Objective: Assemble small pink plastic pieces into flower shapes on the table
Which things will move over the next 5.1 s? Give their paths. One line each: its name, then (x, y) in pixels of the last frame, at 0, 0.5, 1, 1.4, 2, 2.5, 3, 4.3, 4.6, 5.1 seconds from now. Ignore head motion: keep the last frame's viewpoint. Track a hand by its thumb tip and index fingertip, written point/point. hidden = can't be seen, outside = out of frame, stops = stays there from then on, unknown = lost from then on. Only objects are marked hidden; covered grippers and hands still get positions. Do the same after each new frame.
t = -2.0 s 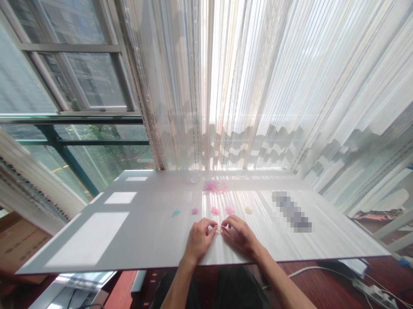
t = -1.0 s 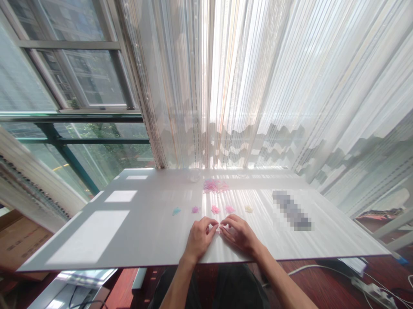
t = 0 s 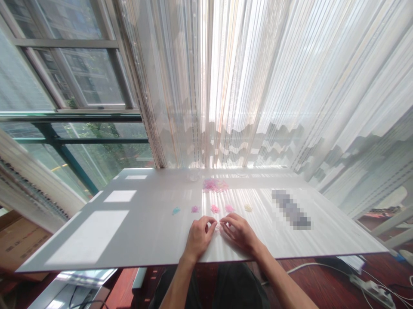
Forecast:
left hand: (215, 223)/(216, 225) (217, 225)/(219, 226) (216, 224)/(216, 226) (215, 223)/(216, 225) (214, 223)/(216, 216) (214, 223)/(216, 219) (213, 224)/(216, 220) (216, 226)/(217, 226) stops
right hand: (223, 224)/(220, 225) (223, 226)/(220, 227) (224, 225)/(221, 226) (224, 224)/(222, 226) (239, 207)/(238, 209) (253, 205)/(251, 206) (255, 203)/(253, 205) (224, 226)/(222, 227) stops

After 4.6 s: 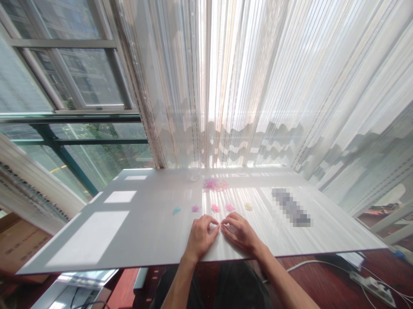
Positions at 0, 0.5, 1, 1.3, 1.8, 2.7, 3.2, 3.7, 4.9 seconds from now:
right hand: (223, 227)/(221, 228) (225, 225)/(222, 226) (225, 225)/(221, 226) (225, 225)/(221, 226) (226, 224)/(224, 226) (253, 204)/(251, 206) (254, 207)/(249, 203) (252, 209)/(246, 204) (225, 227)/(223, 225)

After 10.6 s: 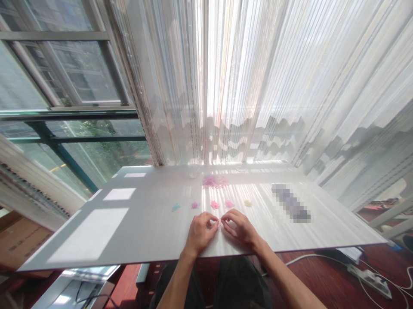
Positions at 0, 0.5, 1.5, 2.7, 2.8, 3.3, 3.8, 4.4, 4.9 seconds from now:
left hand: (217, 223)/(218, 223) (217, 224)/(217, 225) (218, 222)/(218, 224) (218, 222)/(218, 226) (218, 222)/(218, 225) (218, 222)/(218, 226) (217, 221)/(217, 214) (218, 222)/(217, 218) (218, 220)/(218, 218)

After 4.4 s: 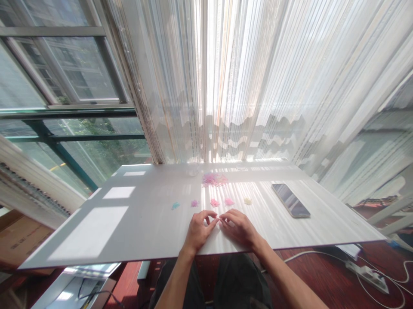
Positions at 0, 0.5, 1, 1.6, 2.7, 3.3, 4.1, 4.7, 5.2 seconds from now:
right hand: (222, 221)/(220, 221) (222, 220)/(220, 221) (223, 218)/(222, 221) (222, 218)/(223, 222) (225, 219)/(222, 220) (249, 195)/(247, 197) (251, 198)/(248, 201) (223, 220)/(222, 220) (225, 219)/(223, 219)

